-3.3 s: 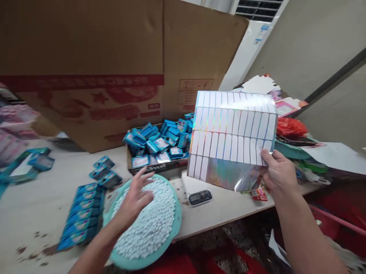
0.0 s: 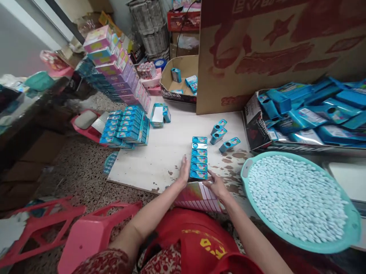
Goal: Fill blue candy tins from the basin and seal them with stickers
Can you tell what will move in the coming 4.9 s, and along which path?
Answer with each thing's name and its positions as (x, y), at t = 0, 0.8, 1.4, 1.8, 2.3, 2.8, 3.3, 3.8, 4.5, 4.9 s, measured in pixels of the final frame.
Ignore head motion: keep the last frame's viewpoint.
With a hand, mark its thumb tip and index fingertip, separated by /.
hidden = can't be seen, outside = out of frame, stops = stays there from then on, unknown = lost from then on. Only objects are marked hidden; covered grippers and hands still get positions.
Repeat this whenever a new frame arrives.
holographic sticker sheet: (197, 198) (200, 194) (199, 194) (200, 196) (199, 195) (201, 194) (195, 189) stops
small sealing sticker: hidden hidden hidden hidden hidden (206, 191) (199, 169) (196, 162) (182, 159) (188, 158)
left hand: (183, 162)/(185, 157) (199, 183)/(200, 186) (199, 183)/(199, 187) (199, 183)/(199, 188) (198, 183)/(199, 188) (197, 179)/(200, 182) (197, 170)/(197, 174) (191, 160)/(193, 159) (181, 158)/(182, 158) (181, 156)/(182, 155)
right hand: (204, 182)/(205, 172) (206, 187)/(205, 186) (206, 187)/(202, 183) (205, 192)/(201, 186) (204, 192)/(201, 187) (210, 189)/(211, 191) (204, 168)/(206, 169) (201, 159)/(204, 162) (205, 159)/(207, 160) (199, 155)/(196, 156)

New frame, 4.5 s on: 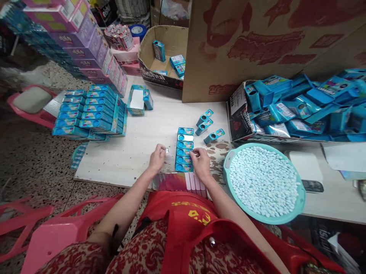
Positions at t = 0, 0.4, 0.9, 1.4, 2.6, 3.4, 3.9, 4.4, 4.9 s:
small sealing sticker: (166, 151) (173, 152) (179, 153) (183, 152) hidden hidden hidden hidden hidden
small sealing sticker: hidden hidden hidden hidden hidden (185, 171) (181, 159) (183, 159) hidden
left hand: (165, 151)/(166, 150) (166, 151)/(167, 149) (173, 152)/(175, 151) (174, 151)/(174, 149) (178, 175)/(178, 180) (183, 172)/(183, 175) (176, 158)/(178, 156) (171, 162)/(176, 157) (177, 176)/(178, 176)
right hand: (191, 151)/(192, 152) (185, 149)/(182, 149) (185, 152)/(186, 156) (188, 150)/(191, 150) (185, 183)/(180, 178) (186, 168)/(190, 169) (187, 158)/(188, 160) (188, 158)/(194, 156) (192, 165)/(192, 162)

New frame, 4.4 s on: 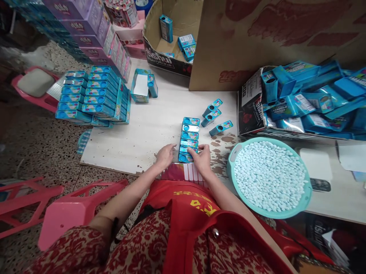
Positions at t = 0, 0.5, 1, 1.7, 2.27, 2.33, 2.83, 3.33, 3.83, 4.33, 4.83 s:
left hand: (174, 152)/(179, 147) (180, 166)/(181, 166) (179, 163)/(180, 167) (176, 162)/(177, 165) (183, 140)/(185, 138) (182, 136)/(185, 133) (179, 136)/(180, 132) (182, 141)/(181, 143) (174, 165)/(173, 169) stops
right hand: (192, 148)/(198, 147) (196, 156)/(196, 153) (182, 172)/(180, 170) (182, 172)/(183, 175) (194, 137)/(194, 141) (194, 135)/(194, 139) (195, 133)/(199, 133) (198, 132)/(199, 133) (178, 166)/(177, 163) (180, 171)/(177, 167) (180, 170)/(177, 166)

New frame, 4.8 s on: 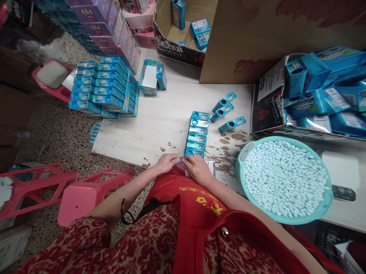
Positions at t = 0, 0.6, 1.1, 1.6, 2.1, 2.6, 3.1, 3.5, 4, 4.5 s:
small sealing sticker: hidden hidden hidden (193, 137) (195, 120) (196, 124) (197, 123) hidden hidden hidden
left hand: (180, 159)/(177, 165) (179, 159)/(175, 164) (180, 158)/(176, 164) (191, 139)/(190, 142) (189, 120)/(191, 117) (187, 123)/(186, 123) (182, 134)/(182, 138) (174, 159)/(173, 163) stops
right hand: (185, 165)/(182, 160) (181, 167)/(179, 160) (183, 169)/(183, 171) (198, 135)/(199, 137) (201, 118)/(201, 121) (201, 121)/(209, 120) (209, 123)/(213, 121) (180, 158)/(178, 155) (179, 167)/(176, 162) (179, 169)/(177, 165)

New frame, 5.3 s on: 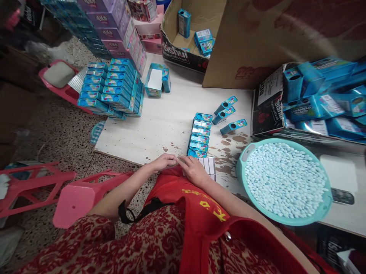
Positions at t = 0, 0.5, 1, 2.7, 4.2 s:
holographic sticker sheet: (183, 167) (184, 168) (185, 168) (190, 166) (186, 169)
small sealing sticker: hidden hidden (180, 168) (201, 116) hidden
left hand: (178, 163)/(173, 164) (179, 163)/(174, 165) (178, 157)/(177, 161) (192, 122)/(192, 125) (174, 158)/(169, 163)
right hand: (183, 167)/(176, 160) (182, 169)/(177, 164) (181, 167)/(182, 169) (212, 117)/(212, 115) (177, 166)/(175, 164)

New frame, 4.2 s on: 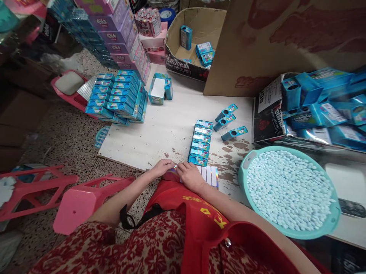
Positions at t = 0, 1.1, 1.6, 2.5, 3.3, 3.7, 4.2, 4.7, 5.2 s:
holographic sticker sheet: (188, 176) (190, 176) (190, 176) (190, 176) (190, 176) (190, 176) (190, 175) (185, 178) (183, 193)
row of six blue candy tins: (201, 142) (201, 142) (201, 142) (201, 142) (200, 143) (170, 138) (115, 147) (97, 151) (102, 156)
small sealing sticker: hidden (200, 166) (202, 159) (195, 158) hidden hidden hidden hidden hidden
left hand: (175, 165)/(171, 170) (199, 157)/(192, 155) (198, 160)/(195, 156) (188, 156)/(189, 155) (194, 150)/(196, 150) (166, 146)/(168, 146) (111, 155)/(115, 153) (119, 156)/(115, 152) (158, 178)/(160, 176)
right hand: (178, 173)/(176, 170) (208, 165)/(209, 168) (210, 160)/(211, 161) (201, 159)/(202, 161) (198, 154)/(201, 149) (169, 155)/(172, 147) (181, 157)/(186, 155) (184, 173)/(189, 173) (181, 185)/(193, 185)

